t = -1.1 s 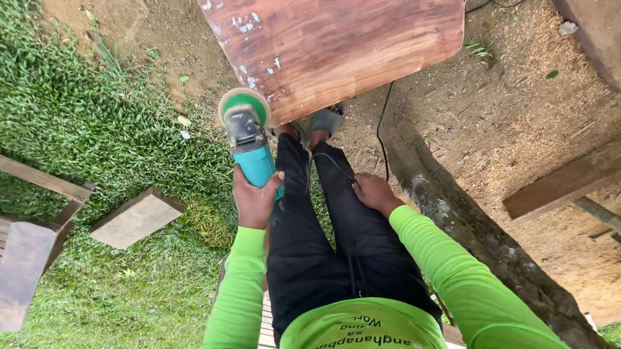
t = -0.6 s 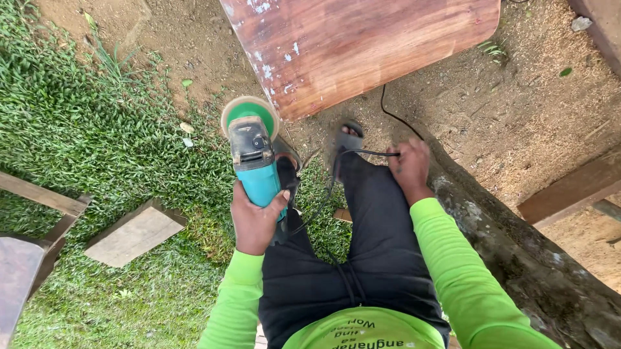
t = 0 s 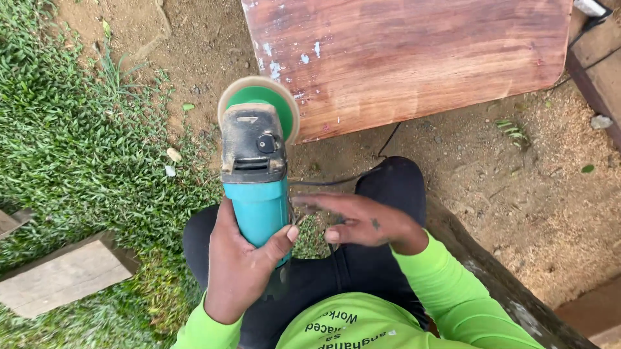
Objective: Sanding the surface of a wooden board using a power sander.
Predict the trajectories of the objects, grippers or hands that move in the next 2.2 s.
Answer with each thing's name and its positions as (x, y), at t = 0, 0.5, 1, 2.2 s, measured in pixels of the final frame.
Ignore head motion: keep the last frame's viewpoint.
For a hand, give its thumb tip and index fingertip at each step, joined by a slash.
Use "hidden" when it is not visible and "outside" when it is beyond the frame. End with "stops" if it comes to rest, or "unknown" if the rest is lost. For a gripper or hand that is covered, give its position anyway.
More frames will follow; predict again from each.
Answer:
teal power sander with green disc: (256, 177) (322, 149) (275, 190) (270, 191)
left hand: (296, 228)/(260, 192) (349, 198)/(321, 165) (307, 218)/(279, 197) (302, 216)/(276, 195)
right hand: (319, 252)/(297, 206) (356, 230)/(315, 157) (308, 248)/(271, 199) (299, 239)/(267, 196)

